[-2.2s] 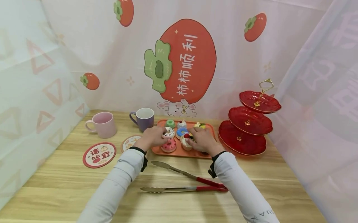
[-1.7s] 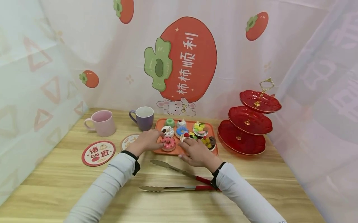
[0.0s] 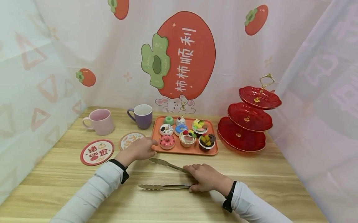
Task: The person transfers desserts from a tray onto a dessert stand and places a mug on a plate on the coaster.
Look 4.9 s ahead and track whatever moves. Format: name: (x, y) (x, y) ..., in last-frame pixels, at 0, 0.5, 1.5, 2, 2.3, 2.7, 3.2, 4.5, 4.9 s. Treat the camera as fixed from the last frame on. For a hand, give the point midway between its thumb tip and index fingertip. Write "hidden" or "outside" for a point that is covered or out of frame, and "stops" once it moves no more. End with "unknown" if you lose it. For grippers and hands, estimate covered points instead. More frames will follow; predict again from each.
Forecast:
metal tongs with red handles: (183, 178) (184, 178) (185, 176) (186, 176) (191, 174) (198, 169) (201, 162) (212, 161) (215, 162)
right hand: (184, 179) (186, 181) (187, 180) (189, 180) (193, 178) (200, 174) (205, 168) (221, 172) (224, 173)

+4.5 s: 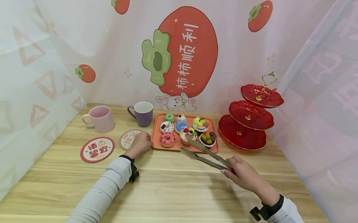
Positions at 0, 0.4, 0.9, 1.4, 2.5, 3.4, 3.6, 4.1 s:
metal tongs with red handles: (213, 159) (215, 161) (214, 157) (211, 153) (208, 152) (208, 153) (210, 156) (219, 162)
white cream cupcake with red berry: (188, 136) (188, 136) (188, 136) (188, 136) (189, 135) (188, 136) (189, 137) (197, 141)
right hand: (222, 171) (224, 172) (222, 166) (216, 163) (216, 162) (217, 165) (220, 167) (229, 174)

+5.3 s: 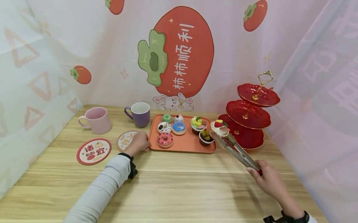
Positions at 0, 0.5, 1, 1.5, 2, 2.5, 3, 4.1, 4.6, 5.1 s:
metal tongs with red handles: (239, 152) (240, 150) (242, 148) (242, 145) (241, 141) (239, 140) (240, 141) (242, 142) (242, 144) (243, 147)
white cream cupcake with red berry: (220, 129) (222, 128) (226, 127) stops
right hand: (248, 168) (249, 164) (250, 163) (248, 158) (250, 157) (247, 153) (248, 154) (247, 155) (251, 160) (250, 161)

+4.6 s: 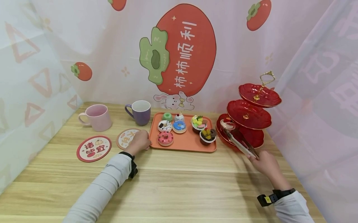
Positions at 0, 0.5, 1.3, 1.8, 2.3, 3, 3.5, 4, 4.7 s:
metal tongs with red handles: (243, 144) (243, 147) (242, 151) (239, 154) (233, 154) (226, 154) stops
right hand: (251, 160) (251, 161) (251, 165) (248, 169) (242, 170) (235, 167) stops

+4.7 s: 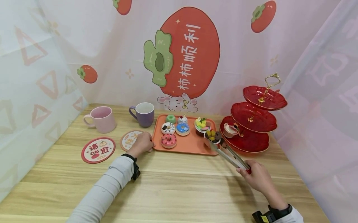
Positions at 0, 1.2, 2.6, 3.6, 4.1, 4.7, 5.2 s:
metal tongs with red handles: (230, 155) (253, 158) (261, 156) (261, 155) (263, 156) (266, 160) (259, 157)
dark chocolate cupcake with orange fruit: (213, 138) (237, 136) (247, 136) stops
right hand: (239, 169) (261, 172) (267, 172) (267, 169) (269, 171) (272, 176) (265, 174)

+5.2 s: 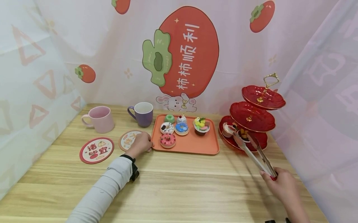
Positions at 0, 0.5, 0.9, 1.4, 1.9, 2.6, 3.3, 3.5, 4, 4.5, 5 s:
metal tongs with red handles: (258, 157) (246, 154) (236, 153) (228, 155) (222, 148) (218, 145) (216, 144) stops
right hand: (264, 174) (253, 169) (244, 168) (237, 168) (231, 163) (226, 158) (222, 156) stops

